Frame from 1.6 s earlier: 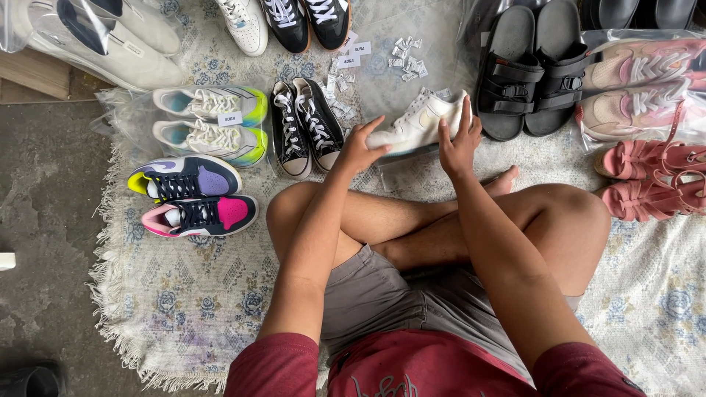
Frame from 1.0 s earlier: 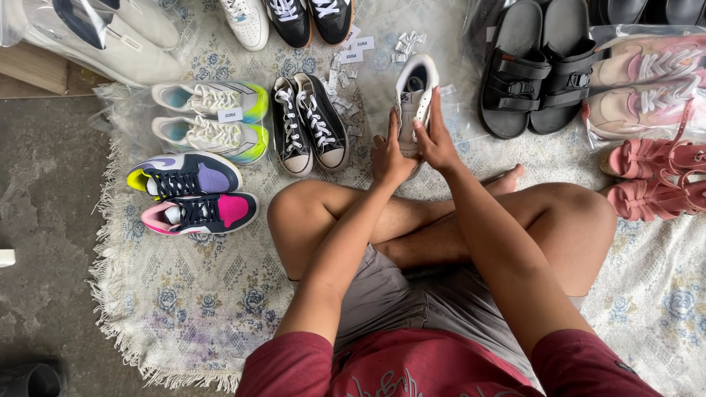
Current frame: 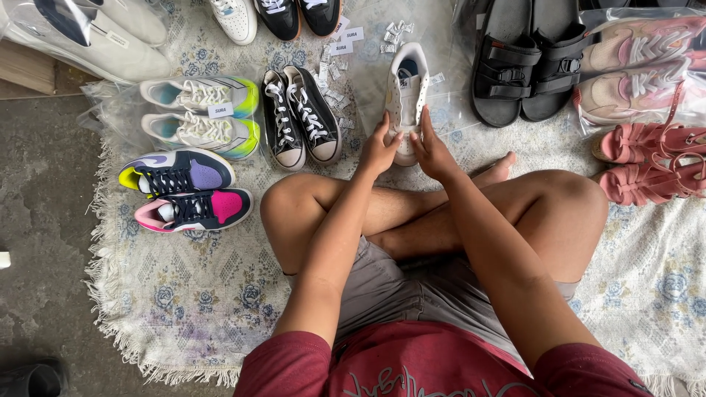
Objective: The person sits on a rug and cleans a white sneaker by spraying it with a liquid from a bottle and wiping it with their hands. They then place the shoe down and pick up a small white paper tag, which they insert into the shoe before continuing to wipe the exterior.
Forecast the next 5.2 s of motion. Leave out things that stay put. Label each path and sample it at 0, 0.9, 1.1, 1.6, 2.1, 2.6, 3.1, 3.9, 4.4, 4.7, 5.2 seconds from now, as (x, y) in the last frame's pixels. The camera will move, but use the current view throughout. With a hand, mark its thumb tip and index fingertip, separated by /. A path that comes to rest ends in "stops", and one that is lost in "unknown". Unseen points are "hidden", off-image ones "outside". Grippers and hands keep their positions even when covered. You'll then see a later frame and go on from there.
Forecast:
white unlaced sneaker with pale yellow swoosh: (406, 104) (409, 97) (401, 105) (407, 118) (405, 119) (399, 118) (400, 121) stops
left hand: (406, 134)/(389, 111) (394, 114)/(380, 100) (416, 115)/(380, 108) (404, 133)/(385, 116) (397, 138)/(388, 120) (419, 119)/(413, 92) (427, 129)/(403, 103) (408, 120)/(408, 107) (400, 112)/(400, 109) (398, 112)/(400, 109) (401, 113)/(406, 109)
right hand: (410, 131)/(426, 105) (432, 109)/(436, 92) (407, 127)/(424, 101) (412, 116)/(426, 84) (404, 116)/(414, 103) (409, 117)/(412, 109) (411, 113)/(411, 108) (414, 131)/(417, 95) (416, 127)/(420, 89) (386, 153)/(403, 117) (392, 146)/(401, 99)

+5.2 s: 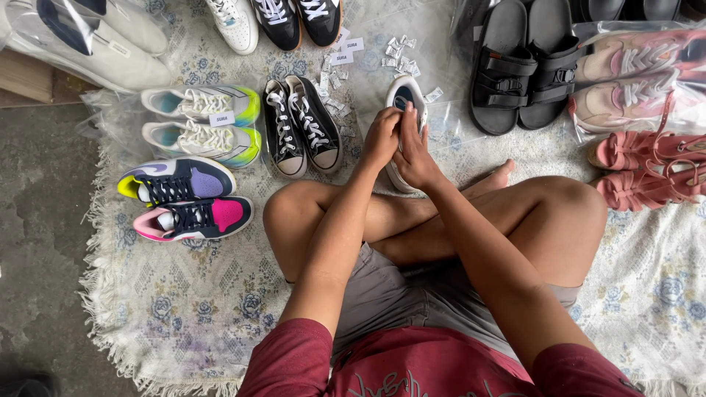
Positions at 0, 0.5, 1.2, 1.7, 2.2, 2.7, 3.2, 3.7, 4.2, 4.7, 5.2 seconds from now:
white unlaced sneaker with pale yellow swoosh: (406, 132) (403, 134) (408, 135) (405, 134) (400, 121) (389, 128) (401, 125) (402, 129) (404, 124) stops
left hand: (405, 120)/(410, 116) (404, 119)/(407, 115) (411, 120)/(411, 113) (410, 133)/(389, 107) (408, 125)/(397, 103) (401, 135)/(392, 119) (403, 124)/(397, 90) (390, 126)/(374, 102) (390, 129)/(385, 107) (396, 129)/(399, 102) (388, 120)/(389, 95)
right hand: (397, 152)/(406, 107) (407, 164)/(408, 134) (398, 187)/(406, 166) (402, 160)/(409, 123) (397, 162)/(402, 112) (404, 172)/(381, 111) (417, 169)/(406, 114) (427, 146)/(402, 114) (409, 131)/(409, 111) (403, 133)/(401, 110) (429, 112)/(436, 94)

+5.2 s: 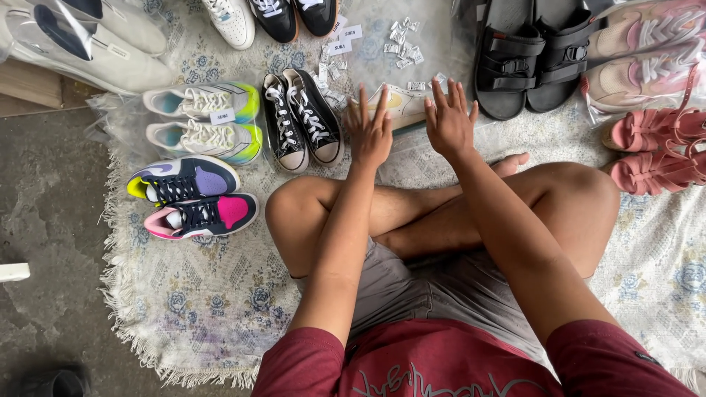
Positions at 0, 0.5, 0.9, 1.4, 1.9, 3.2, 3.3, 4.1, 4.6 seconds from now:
white unlaced sneaker with pale yellow swoosh: (406, 110) (398, 110) (404, 111) (402, 110) (398, 113) (402, 110) (403, 108) (392, 97) (409, 103)
left hand: (386, 111)/(385, 85) (373, 116)/(365, 95) (397, 114)/(401, 85) (377, 116)/(363, 96) (401, 132)/(344, 95) (403, 126)/(360, 83) (404, 126)/(360, 83) (404, 112)/(359, 98) (409, 114)/(384, 87)
right hand: (426, 100)/(434, 81) (427, 103)/(431, 89) (407, 109)/(408, 90) (440, 99)/(442, 88) (418, 125)/(447, 85) (409, 141)/(441, 91) (409, 140)/(440, 92) (400, 119)/(417, 77) (410, 111)/(430, 66)

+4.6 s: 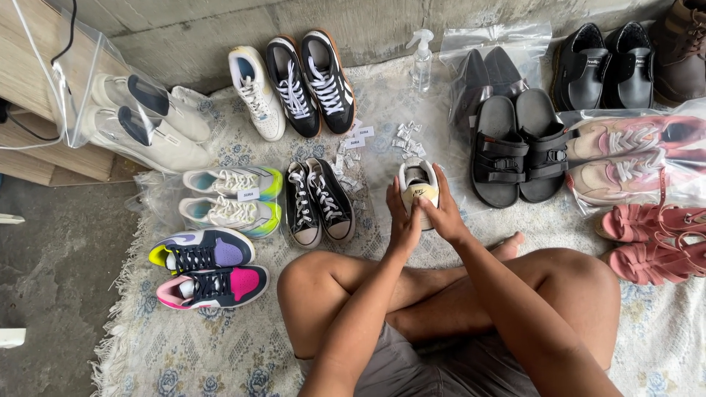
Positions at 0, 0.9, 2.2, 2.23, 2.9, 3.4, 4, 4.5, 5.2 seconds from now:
white unlaced sneaker with pale yellow swoosh: (418, 190) (421, 193) (413, 182) (414, 179) (412, 182) (409, 184) (415, 188) (426, 171) (413, 177)
left hand: (419, 199)/(396, 176) (396, 190)/(395, 174) (414, 193)/(389, 162) (417, 195)/(394, 164) (430, 197)/(398, 170) (403, 193)/(382, 154) (416, 179)/(411, 154) (429, 194)/(429, 166) (401, 185)/(388, 165)
right hand: (419, 196)/(436, 161) (445, 183)/(437, 163) (421, 199)/(419, 169) (422, 197)/(421, 167) (435, 180)/(450, 156) (421, 204)/(437, 158) (418, 183)/(435, 166) (450, 166)/(456, 155) (435, 183)/(434, 162)

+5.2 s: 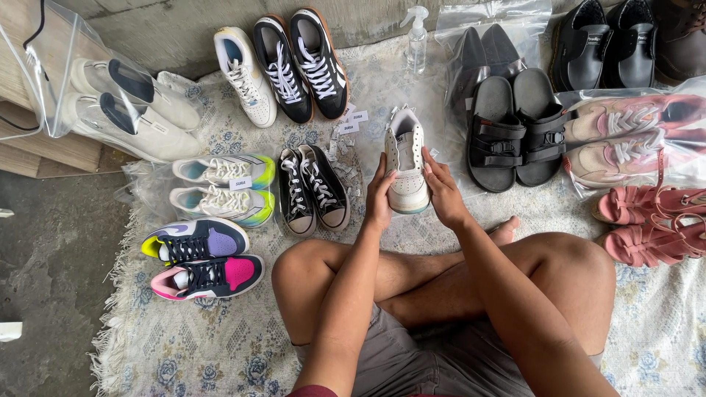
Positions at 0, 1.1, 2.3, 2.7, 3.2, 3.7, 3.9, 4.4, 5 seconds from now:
left hand: (394, 172)/(381, 152) (409, 186)/(387, 150) (432, 223)/(399, 164) (428, 219)/(394, 161) (426, 217)/(394, 160) (412, 184)/(402, 179) (404, 174)/(402, 179) (404, 167)/(400, 185) (405, 171)/(407, 157)
right hand: (429, 169)/(427, 147) (431, 165)/(428, 146) (406, 174)/(408, 156) (405, 181)/(410, 172) (415, 204)/(414, 201) (415, 182)/(426, 175) (416, 174)/(426, 177) (426, 164)/(419, 180) (425, 169)/(415, 158)

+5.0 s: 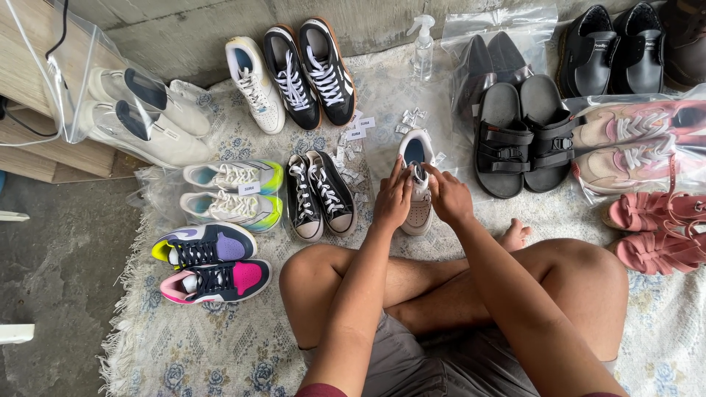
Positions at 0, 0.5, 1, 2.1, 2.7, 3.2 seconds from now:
left hand: (411, 179)/(413, 164) (407, 179)/(407, 168) (412, 183)/(405, 171) (410, 182)/(388, 163) (426, 188)/(395, 176) (437, 211)/(412, 178)
right hand: (431, 176)/(422, 165) (429, 192)/(427, 168) (423, 183)/(433, 174) (418, 187)/(436, 158) (419, 199)/(429, 165) (430, 178)/(438, 160)

